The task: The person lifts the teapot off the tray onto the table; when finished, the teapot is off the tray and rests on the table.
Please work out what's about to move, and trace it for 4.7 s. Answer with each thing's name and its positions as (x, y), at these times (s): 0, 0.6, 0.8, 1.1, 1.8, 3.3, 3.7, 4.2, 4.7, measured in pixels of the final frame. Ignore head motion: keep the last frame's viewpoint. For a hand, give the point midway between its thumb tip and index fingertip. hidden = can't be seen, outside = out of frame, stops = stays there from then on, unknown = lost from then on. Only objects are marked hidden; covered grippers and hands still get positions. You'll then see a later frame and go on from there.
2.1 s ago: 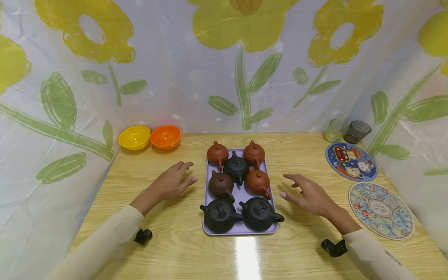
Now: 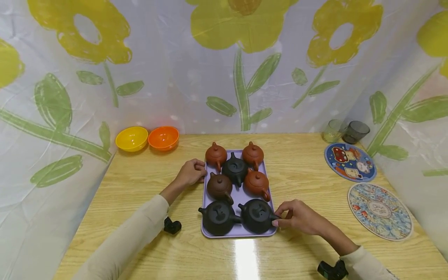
black clay teapot: (257, 215) (258, 214) (259, 214) (261, 215) (273, 199) (286, 159) (284, 157) (280, 153) (279, 151)
right hand: (268, 220) (268, 214) (268, 212) (270, 211) (284, 195) (293, 158) (291, 155) (287, 151) (286, 149)

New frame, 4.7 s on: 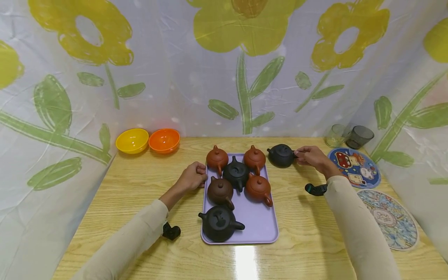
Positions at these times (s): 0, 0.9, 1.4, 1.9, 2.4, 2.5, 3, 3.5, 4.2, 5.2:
right hand: (288, 153) (295, 147) (296, 152) (279, 175) (267, 195) (265, 197) (259, 200) (259, 200) (261, 196) (268, 190)

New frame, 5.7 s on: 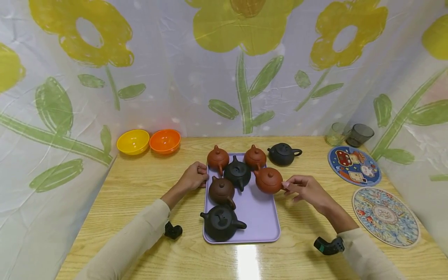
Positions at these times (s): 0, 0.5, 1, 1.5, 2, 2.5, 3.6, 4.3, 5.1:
red clay teapot: (269, 180) (275, 179) (283, 178) (287, 177) (289, 177) (289, 176) (286, 173) stops
right hand: (277, 185) (284, 181) (290, 178) (295, 176) (297, 175) (296, 174) (293, 171) (301, 163) (289, 174)

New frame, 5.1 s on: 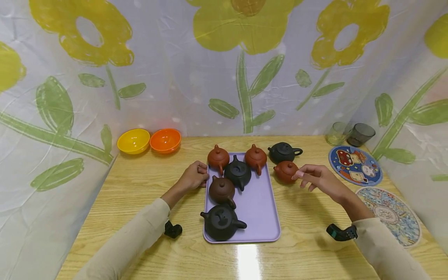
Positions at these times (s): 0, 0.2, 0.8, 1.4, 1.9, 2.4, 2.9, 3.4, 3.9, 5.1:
right hand: (290, 174) (282, 180) (259, 202) (244, 219) (239, 221) (236, 222) stops

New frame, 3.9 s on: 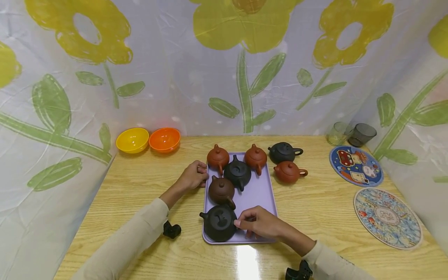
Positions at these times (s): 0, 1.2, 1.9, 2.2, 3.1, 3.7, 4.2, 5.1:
large black clay teapot: (220, 223) (221, 224) (230, 222) (238, 220) (265, 208) (278, 205) (288, 203) (296, 199)
right hand: (231, 225) (233, 224) (245, 222) (252, 218) (277, 205) (291, 202) (300, 201) (307, 197)

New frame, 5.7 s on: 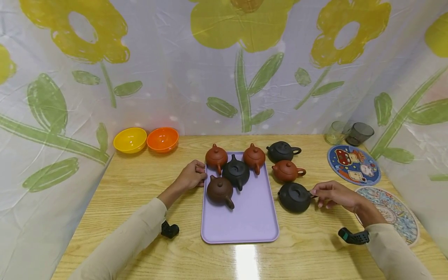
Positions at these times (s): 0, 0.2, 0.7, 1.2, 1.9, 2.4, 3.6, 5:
right hand: (305, 193) (305, 192) (311, 183) (306, 179) (278, 186) (257, 193) (229, 205) (221, 202)

